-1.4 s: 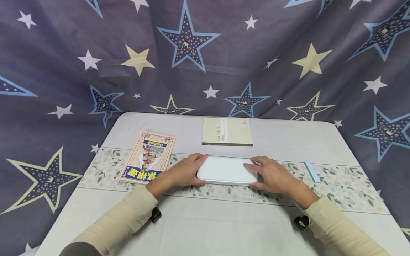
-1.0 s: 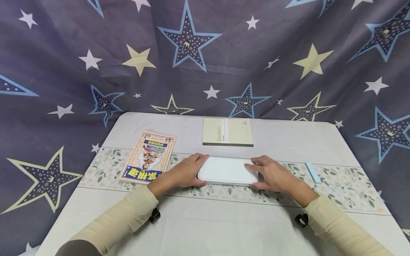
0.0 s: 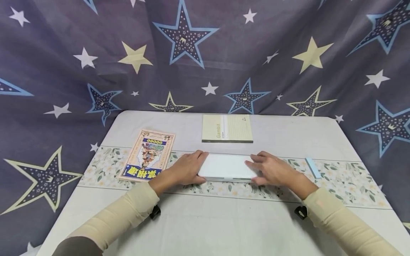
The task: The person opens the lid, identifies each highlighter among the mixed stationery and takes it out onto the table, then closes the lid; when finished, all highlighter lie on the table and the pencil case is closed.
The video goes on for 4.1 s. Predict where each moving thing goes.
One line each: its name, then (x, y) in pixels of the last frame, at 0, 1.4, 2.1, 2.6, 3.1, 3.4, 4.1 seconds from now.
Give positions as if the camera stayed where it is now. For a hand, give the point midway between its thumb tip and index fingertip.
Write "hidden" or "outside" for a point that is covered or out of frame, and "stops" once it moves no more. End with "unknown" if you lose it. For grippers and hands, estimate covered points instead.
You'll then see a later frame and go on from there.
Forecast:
white hinged pencil case: (227, 167) (227, 160) stops
right hand: (244, 170) (248, 141) (248, 134) (250, 131) (236, 141) (227, 149) (223, 156)

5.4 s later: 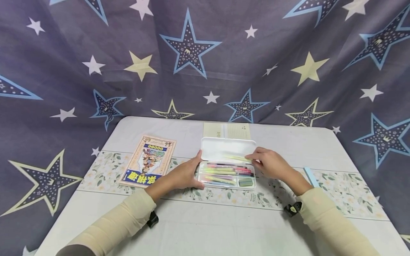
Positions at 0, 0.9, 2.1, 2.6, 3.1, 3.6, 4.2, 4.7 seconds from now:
yellow highlighter: (238, 158) (267, 165) (275, 168) stops
right hand: (245, 159) (276, 167) (281, 168) (279, 163) (257, 159) (240, 161) (226, 167) (223, 169)

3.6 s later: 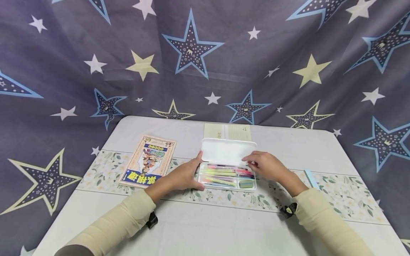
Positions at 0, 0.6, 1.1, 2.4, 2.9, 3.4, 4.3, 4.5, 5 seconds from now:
yellow highlighter: (220, 171) (220, 171) (220, 170) (229, 166) (239, 161) (257, 165) (273, 170) (276, 173) (278, 173)
right hand: (241, 162) (227, 168) (224, 171) (236, 167) (248, 165) (263, 166) (282, 173) (284, 174) (285, 174)

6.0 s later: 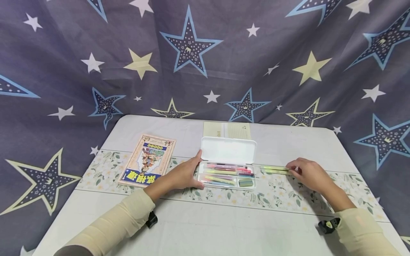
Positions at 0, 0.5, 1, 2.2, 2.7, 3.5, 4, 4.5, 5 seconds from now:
pale pink highlighter: (221, 166) (221, 166) (221, 166) (221, 166) (221, 166) (229, 164) (240, 164) (260, 165) (273, 170)
right hand: (283, 169) (268, 166) (250, 164) (227, 168) (227, 169) (237, 165) (249, 165) (268, 167) (281, 173)

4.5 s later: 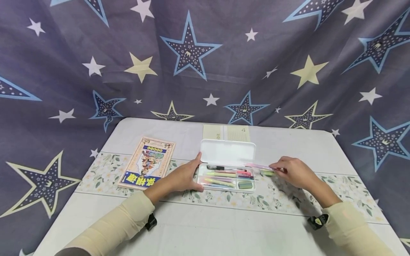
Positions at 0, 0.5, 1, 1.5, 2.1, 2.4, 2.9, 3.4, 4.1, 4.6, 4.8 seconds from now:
pale pink highlighter: (259, 166) (272, 172) (276, 176) (276, 178) (281, 180) stops
right hand: (267, 169) (280, 175) (285, 178) (286, 178) (272, 172) (259, 170) (241, 170) (230, 173) (226, 175) (227, 174) (231, 172)

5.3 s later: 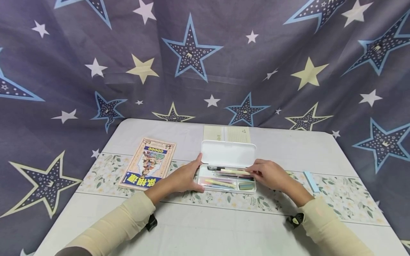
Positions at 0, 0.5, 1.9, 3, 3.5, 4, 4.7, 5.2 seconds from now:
pale yellow highlighter: (236, 172) (252, 171) (279, 181) (280, 186) stops
right hand: (243, 172) (258, 172) (286, 182) (280, 180) (262, 178) (245, 178) (226, 184) (223, 185)

